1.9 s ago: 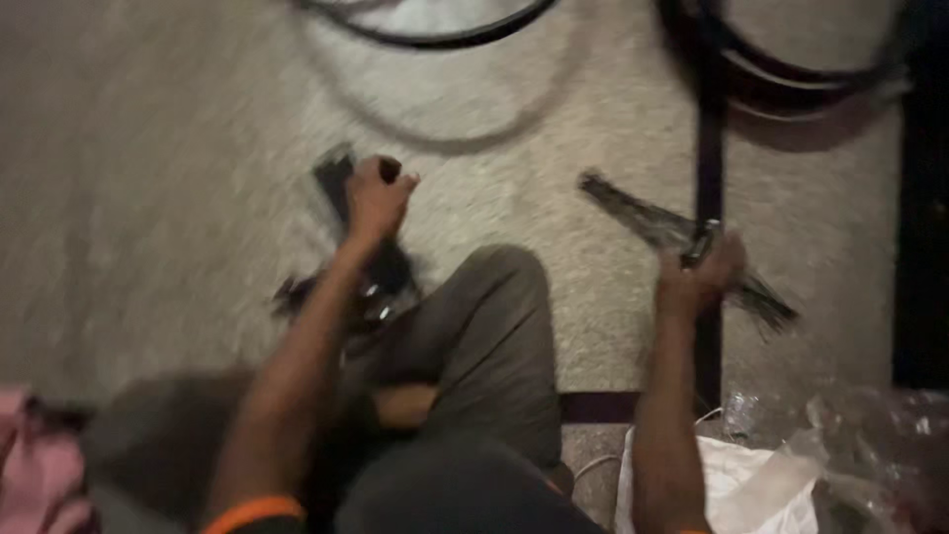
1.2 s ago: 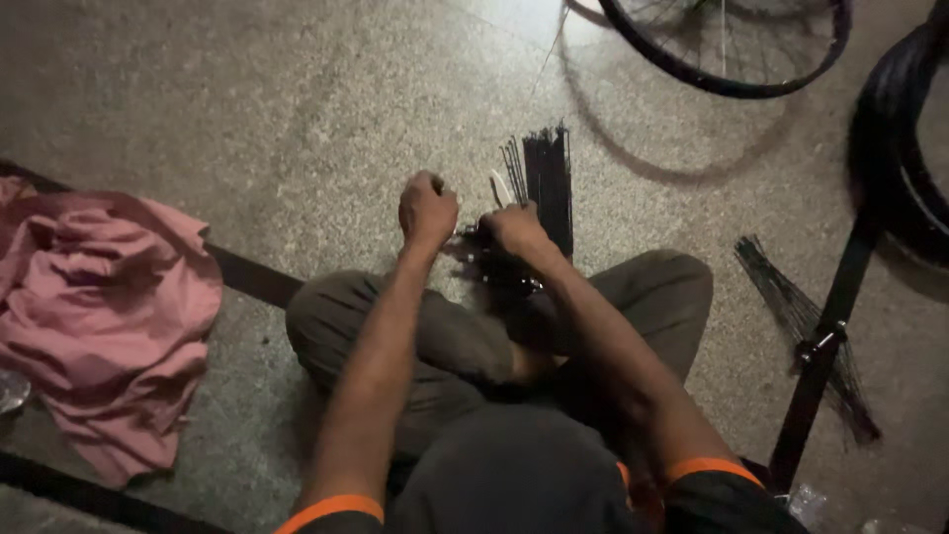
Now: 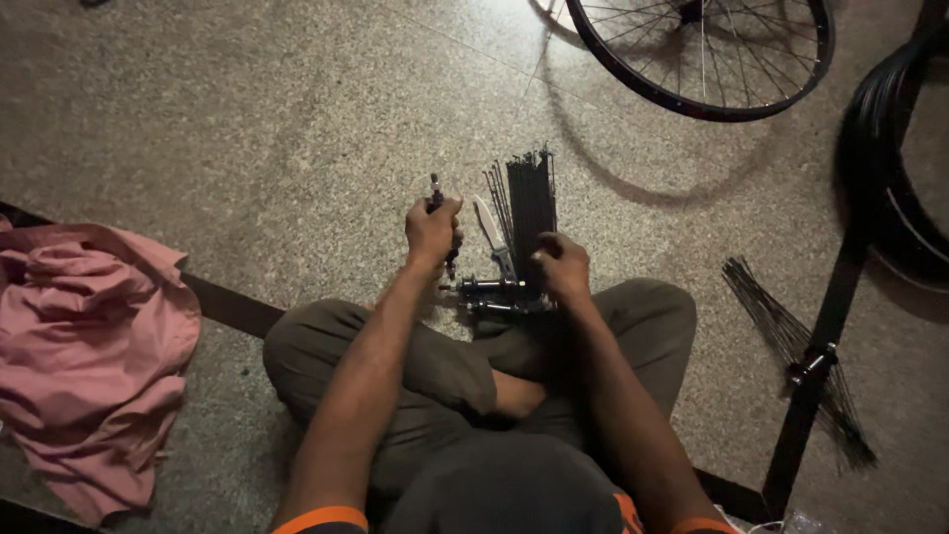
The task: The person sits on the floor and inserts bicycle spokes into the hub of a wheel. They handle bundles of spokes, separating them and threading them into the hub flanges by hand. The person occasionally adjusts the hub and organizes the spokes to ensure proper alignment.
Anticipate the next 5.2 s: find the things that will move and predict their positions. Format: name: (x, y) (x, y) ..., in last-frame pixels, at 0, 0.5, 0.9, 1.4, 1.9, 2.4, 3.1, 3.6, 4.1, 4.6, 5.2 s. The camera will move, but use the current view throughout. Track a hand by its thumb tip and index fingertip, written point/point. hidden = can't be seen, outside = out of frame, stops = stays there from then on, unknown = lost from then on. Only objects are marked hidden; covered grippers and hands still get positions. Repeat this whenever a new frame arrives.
black bicycle wheel hub: (443, 225) (451, 230) (455, 219) (456, 219) (456, 217) (466, 216) (468, 93) (490, 110) (507, 122) (522, 149) (545, 165)
handful of black spokes: hidden hidden (561, 202) (561, 206) (588, 167) (646, 265) (591, 318) (671, 148) (670, 160) (690, 188) (698, 193)
left hand: (458, 200)/(449, 211) (465, 202)/(457, 214) (464, 192)/(457, 199) (466, 189)/(459, 197) (467, 187)/(458, 197) (481, 189)/(475, 187) (489, 62)/(481, 58) (514, 104)/(503, 86) (523, 121)/(518, 90) (541, 155)/(538, 118) (565, 176)/(563, 142)
right hand: (536, 251)/(542, 232) (536, 208)/(552, 212) (546, 201)/(559, 191) (546, 211)/(558, 213) (583, 170)/(580, 173) (631, 267)/(626, 267) (578, 351)/(571, 344) (636, 157)/(616, 158) (598, 148)/(594, 137) (632, 159)/(616, 161) (633, 169)/(621, 167)

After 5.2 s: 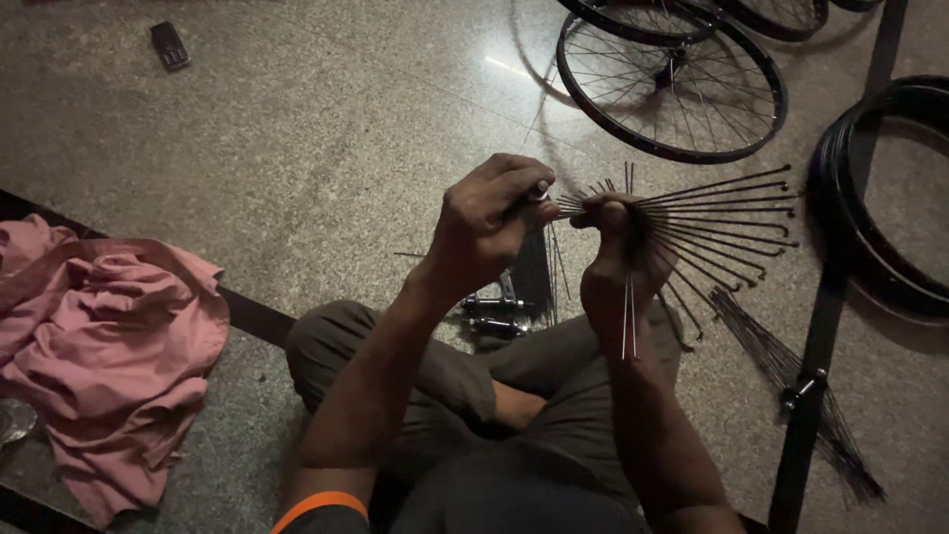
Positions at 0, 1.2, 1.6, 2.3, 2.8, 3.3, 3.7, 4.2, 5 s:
black bicycle wheel hub: (535, 199) (538, 202) (533, 199) (537, 201) (510, 188) (521, 198) (522, 202) (523, 207) (516, 203)
handful of black spokes: (669, 225) (660, 236) (680, 241) (654, 229) (677, 219) (660, 231) (649, 235) (634, 235) (683, 234)
left hand: (553, 208)/(550, 179) (552, 207)/(550, 187) (539, 203)/(545, 180) (547, 207)/(553, 186) (528, 182)/(523, 169) (548, 201)/(537, 187) (550, 212)/(540, 197) (550, 215)/(543, 199) (548, 207)/(545, 193)
right hand: (612, 204)/(602, 204) (597, 220)/(590, 214) (621, 220)/(610, 213) (593, 214)/(585, 208) (632, 207)/(616, 197) (611, 212)/(597, 206) (597, 218)/(586, 213) (582, 219)/(572, 215) (639, 219)/(619, 215)

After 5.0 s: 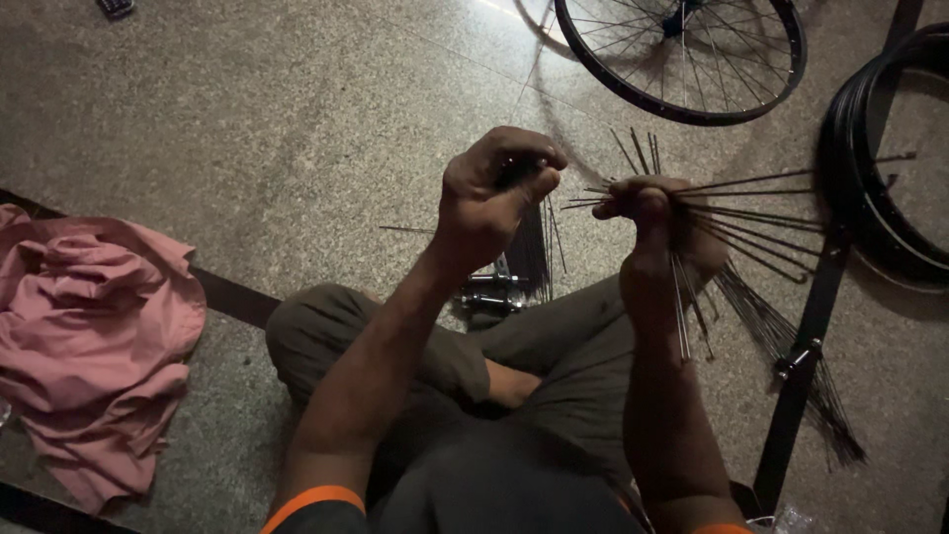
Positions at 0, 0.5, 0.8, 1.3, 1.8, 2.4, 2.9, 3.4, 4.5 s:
handful of black spokes: (703, 209) (693, 211) (686, 212) (682, 211) (678, 210) (622, 214) (657, 210) (644, 205) (669, 210)
right hand: (654, 191)/(632, 186) (646, 192)/(625, 187) (640, 194)/(620, 188) (636, 195)/(618, 190) (632, 192)/(615, 185) (582, 193)/(574, 190) (614, 189)/(597, 184) (603, 187)/(586, 181) (628, 195)/(609, 190)

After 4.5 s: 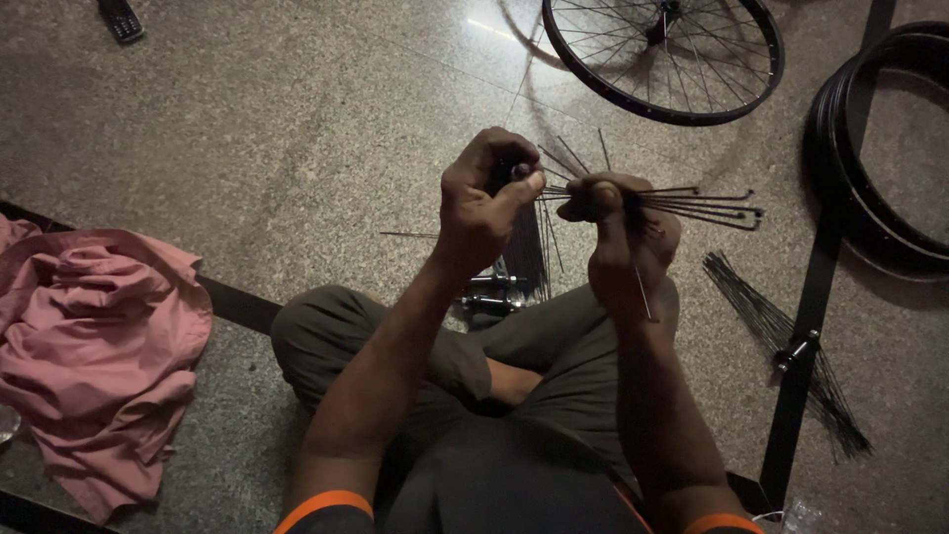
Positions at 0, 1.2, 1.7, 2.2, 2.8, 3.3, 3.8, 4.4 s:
handful of black spokes: (645, 199) (613, 184) (650, 184) (646, 189) (654, 186) (587, 201) (664, 186) (643, 185)
right hand: (606, 187)/(589, 183) (573, 193)/(576, 191) (618, 186)/(601, 180) (605, 189)/(588, 185) (607, 184)/(591, 184) (571, 203)/(568, 208) (623, 186)/(605, 183) (605, 184)/(589, 183)

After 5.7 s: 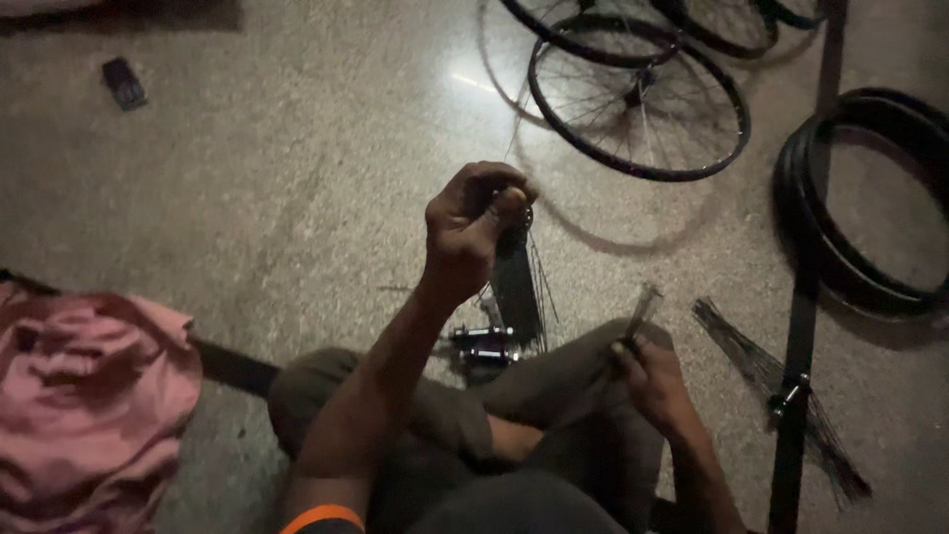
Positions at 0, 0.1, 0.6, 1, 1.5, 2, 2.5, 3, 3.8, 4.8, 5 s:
black bicycle wheel hub: (512, 208) (519, 206) (503, 212) (496, 214) (498, 228) (488, 217) (483, 214) (482, 215) (479, 212) (491, 209) (492, 214)
handful of black spokes: (636, 326) (653, 313) (687, 246) (661, 240) (600, 234) (653, 172) (631, 181) (560, 198) (608, 170) (652, 180) (655, 190)
left hand: (519, 197)/(521, 186) (528, 200)/(529, 188) (529, 218)/(523, 202) (522, 220)/(515, 202) (527, 233)/(522, 214) (516, 220)/(513, 203) (509, 216)/(508, 197) (505, 211)/(509, 192) (501, 206)/(506, 189) (501, 201)/(510, 192) (506, 206)/(514, 195)
right hand: (620, 344)/(617, 346) (633, 321)/(623, 322) (640, 231)/(619, 214) (602, 223)/(584, 214) (549, 198)/(556, 199) (616, 174)/(595, 183) (595, 177)/(572, 182) (534, 193)/(536, 203) (564, 169)/(554, 176) (609, 180)/(581, 189) (615, 183)/(586, 193)

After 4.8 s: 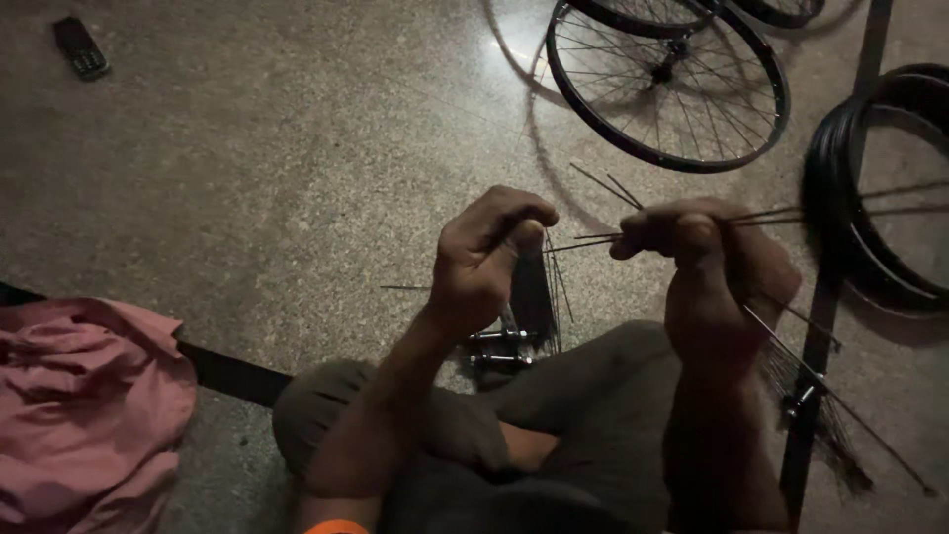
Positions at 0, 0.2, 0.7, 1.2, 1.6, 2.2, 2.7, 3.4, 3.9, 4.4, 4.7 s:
black bicycle wheel hub: (526, 234) (529, 241) (531, 247) (532, 247) (524, 250) (526, 243) (520, 242) (529, 252) stops
handful of black spokes: (737, 223) (744, 238) (738, 217) (642, 223) (687, 203) (634, 214) (615, 289) (729, 265) (680, 230) (648, 241) (587, 241)
right hand: (683, 219)/(644, 224) (696, 228)/(651, 231) (696, 214)/(656, 214) (607, 218)/(599, 225) (640, 208)/(610, 213) (608, 198)/(589, 215) (603, 302)/(604, 299) (687, 261)/(650, 250) (616, 230)/(598, 227) (588, 237)/(580, 239) (584, 245)/(575, 220)

